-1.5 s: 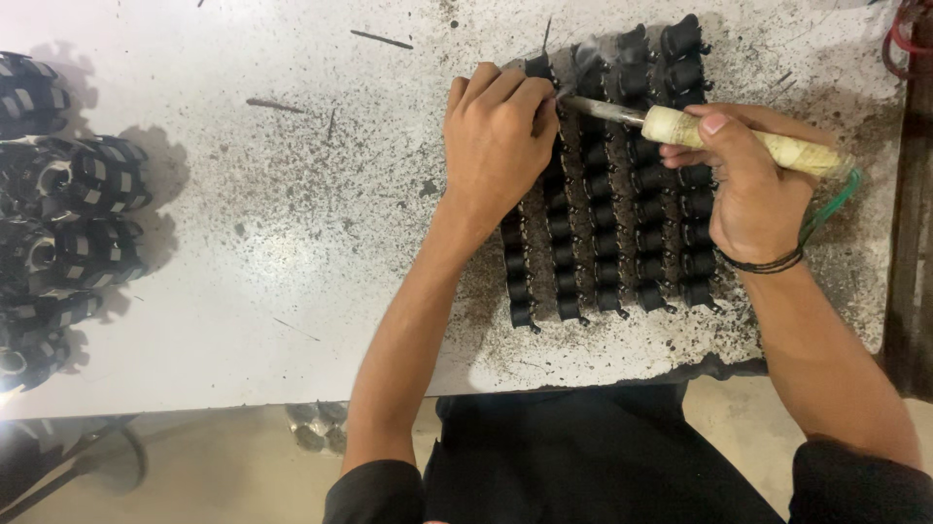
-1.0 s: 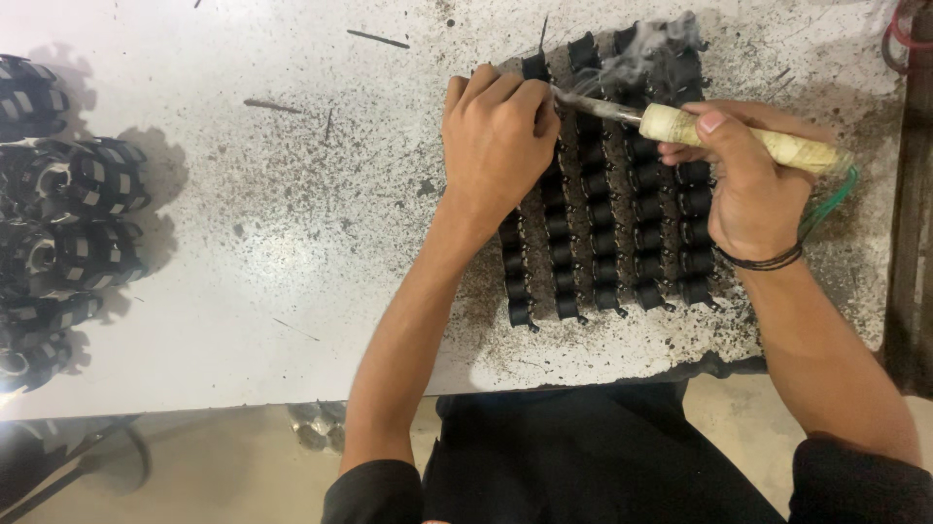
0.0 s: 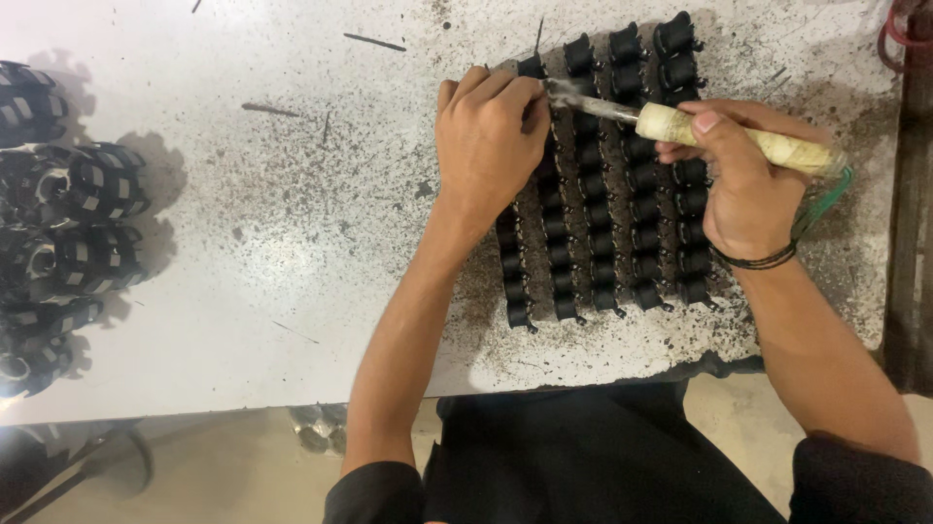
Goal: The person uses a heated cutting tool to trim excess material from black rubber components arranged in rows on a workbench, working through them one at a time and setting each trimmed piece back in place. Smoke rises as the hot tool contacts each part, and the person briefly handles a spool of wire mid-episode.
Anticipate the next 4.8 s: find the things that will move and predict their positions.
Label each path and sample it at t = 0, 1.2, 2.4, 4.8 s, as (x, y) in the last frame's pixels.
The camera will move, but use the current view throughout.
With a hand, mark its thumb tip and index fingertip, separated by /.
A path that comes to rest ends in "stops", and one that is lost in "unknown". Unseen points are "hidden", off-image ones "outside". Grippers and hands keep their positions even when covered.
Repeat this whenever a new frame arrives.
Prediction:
cream-handled soldering iron: (701, 131) (710, 129) (706, 154) hidden
left hand: (538, 100)/(535, 99) (540, 102)/(538, 96) (535, 169)/(541, 137) (564, 356)/(562, 342)
right hand: (709, 106)/(688, 103) (720, 106)/(697, 103) (709, 141)/(692, 140) outside

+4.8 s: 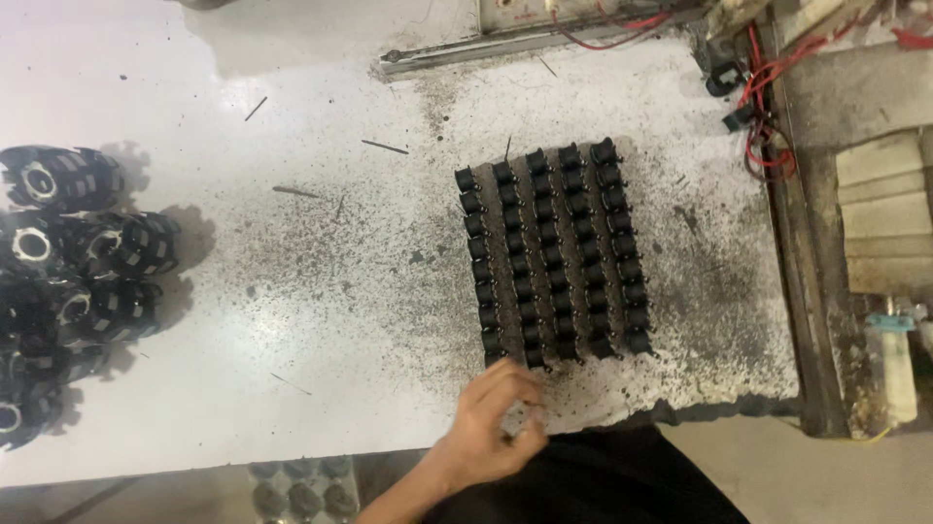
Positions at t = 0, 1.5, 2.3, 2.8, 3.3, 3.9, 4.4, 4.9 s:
blue spool of solder wire: hidden (604, 496) (881, 508) (662, 452) (583, 404) (603, 484) (594, 492) (565, 471)
clear plastic wrapper: hidden (596, 502) (650, 483) hidden hidden hidden hidden hidden
strand of solder wire: hidden hidden hidden hidden hidden (624, 406) (625, 429) (575, 459)
left hand: (538, 411)/(535, 396) (553, 516)/(567, 522) (599, 500)/(630, 496) (631, 461)/(662, 421) (597, 453)/(578, 374) (570, 499)/(600, 445) (565, 513)/(600, 458) (566, 510)/(568, 436)
right hand: (837, 198)/(845, 189) outside/(581, 459) outside/(836, 441) (645, 492)/(670, 415) (596, 470)/(606, 386) (646, 378)/(639, 365) (642, 421)/(649, 409) (734, 457)/(720, 433)

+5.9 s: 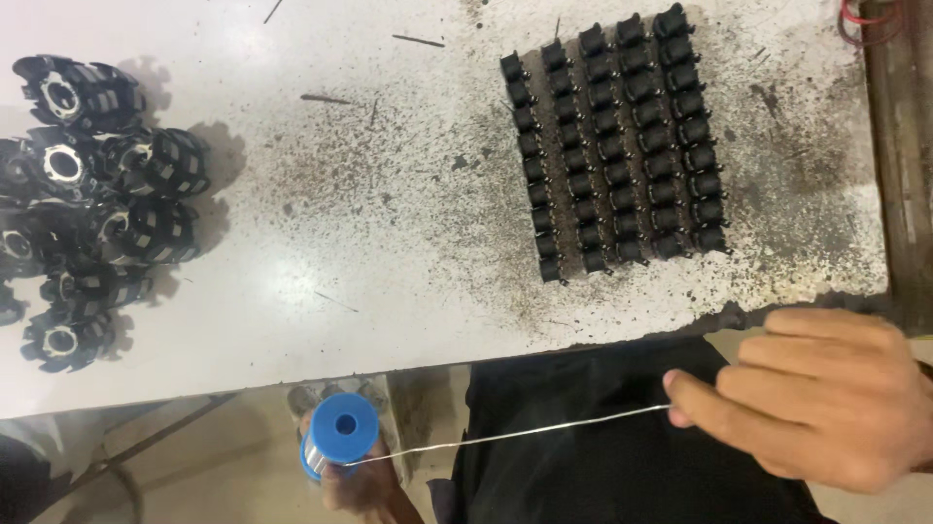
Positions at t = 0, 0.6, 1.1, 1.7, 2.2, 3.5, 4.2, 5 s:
blue-handled soldering iron: hidden hidden hidden hidden outside hidden (769, 319) (742, 370)
blue spool of solder wire: (338, 438) (387, 388) hidden hidden hidden hidden hidden hidden
strand of solder wire: (518, 434) (687, 493) (640, 467) (636, 373) (697, 382) (706, 357) (648, 316) (592, 277)
left hand: (322, 447)/(335, 397) (347, 357)/(367, 348) (404, 304)/(414, 299) (618, 395)/(627, 369) (668, 379)/(674, 389) (673, 355)/(707, 354) (730, 341)/(747, 338) (575, 294)/(583, 270)
right hand: (683, 394)/(666, 360) (757, 440)/(736, 395) (722, 469)/(705, 424) (667, 391)/(662, 355) (715, 399)/(748, 398) outside (768, 367)/(755, 274) (694, 361)/(696, 331)

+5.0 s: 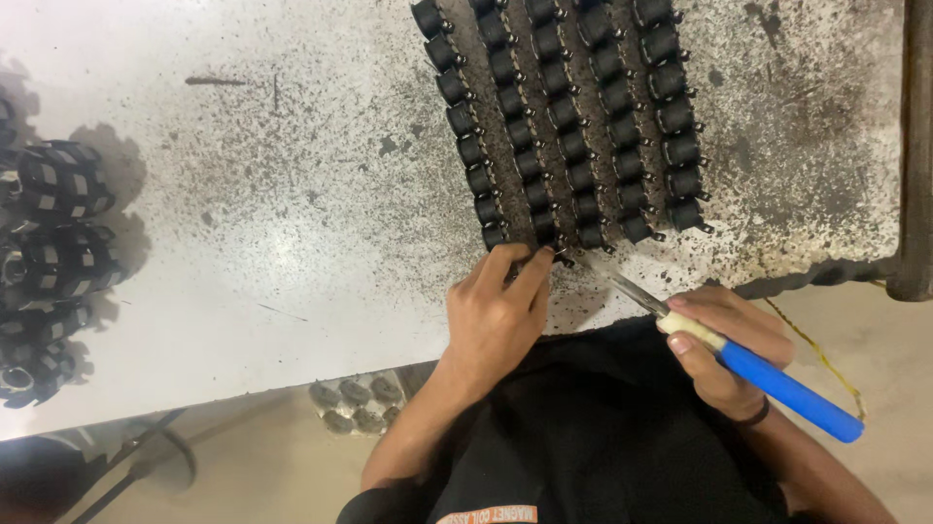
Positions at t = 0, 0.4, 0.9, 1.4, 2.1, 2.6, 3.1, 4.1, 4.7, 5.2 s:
blue-handled soldering iron: (722, 349) (719, 345) (729, 359) (733, 359) (771, 335) (721, 325) (743, 296) (737, 318) (745, 291) (729, 269)
strand of solder wire: (560, 253) hidden hidden hidden (519, 326) hidden hidden hidden (554, 193) hidden
left hand: (543, 272)/(549, 248) (549, 277)/(554, 249) (539, 288)/(556, 250) (534, 292)/(548, 253) (493, 298)/(509, 276) (533, 261)/(548, 225) (536, 256)/(552, 223) (539, 251)/(551, 223) (507, 234)/(524, 190) (529, 230)/(544, 199)
right hand: (674, 332)/(677, 300) (676, 332)/(675, 298) (684, 341)/(682, 304) (683, 345)/(684, 307) (739, 320)/(723, 285) (688, 311)/(682, 276) (717, 292)/(695, 267) (704, 308)/(696, 270) (704, 286)/(701, 247) (689, 263)/(681, 232)

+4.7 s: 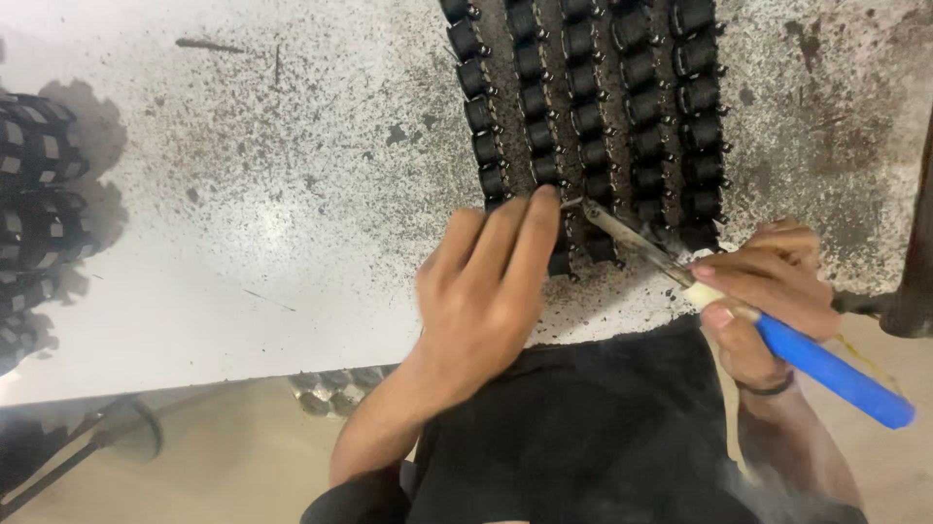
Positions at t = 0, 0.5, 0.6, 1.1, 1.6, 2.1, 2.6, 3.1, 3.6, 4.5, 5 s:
blue-handled soldering iron: (751, 316) (737, 293) (738, 288) (740, 286) (740, 292) (753, 297) (733, 305) (773, 258) (763, 249) (765, 242) (752, 252)
left hand: (517, 240)/(541, 197) (533, 233)/(553, 202) (534, 236)/(551, 203) (540, 240)/(544, 212) (548, 231)/(552, 213) (544, 237)/(554, 197) (542, 228)/(553, 198) (521, 210)/(538, 179) (542, 194)/(554, 167) (545, 187)/(560, 163) (543, 183)/(558, 160)
right hand: (709, 307)/(708, 266) (695, 282)/(689, 249) (698, 279)/(691, 243) (697, 278)/(689, 242) (693, 283)/(689, 247) (690, 292)/(693, 251) (690, 292)/(690, 255) (740, 247)/(730, 220) (716, 232)/(709, 209) (715, 226)/(708, 206) (712, 226)/(706, 201)

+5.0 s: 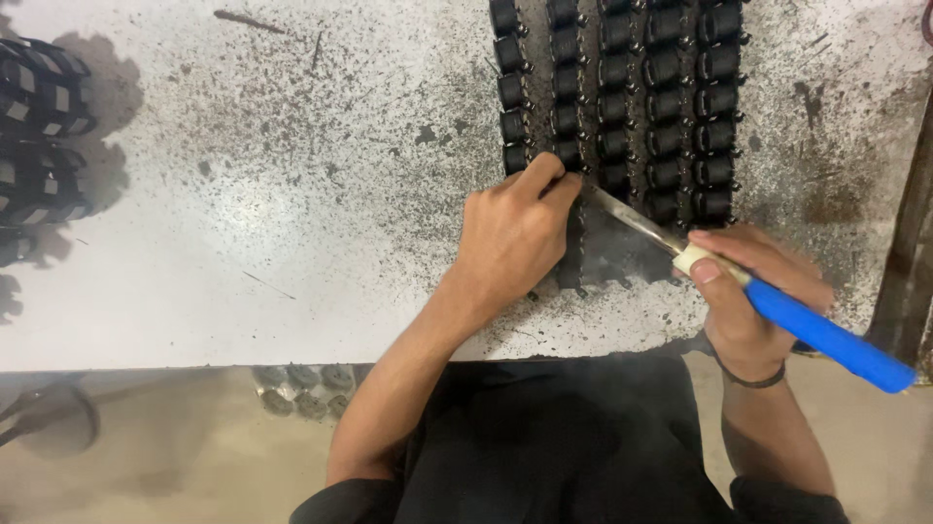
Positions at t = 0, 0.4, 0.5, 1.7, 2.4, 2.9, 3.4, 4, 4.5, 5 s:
blue-handled soldering iron: (745, 285) (836, 279) (852, 267) (752, 241) (750, 241) (784, 201) (750, 198) (771, 187) (758, 192) (749, 199)
left hand: (555, 200)/(572, 180) (548, 220)/(563, 201) (551, 223)/(563, 218) (564, 171)/(573, 149) (554, 169)/(569, 142) (536, 139)/(562, 132) (544, 141)/(567, 114) (557, 130)/(569, 111) (558, 134)/(567, 117) (555, 144)/(565, 129)
right hand: (712, 258)/(706, 235) (830, 274)/(791, 230) (864, 270)/(814, 225) (721, 216)/(713, 201) (711, 219)/(712, 198) (753, 181)/(755, 151) (712, 182)/(720, 156) (732, 167)/(732, 146) (720, 171)/(723, 149) (711, 177)/(718, 154)

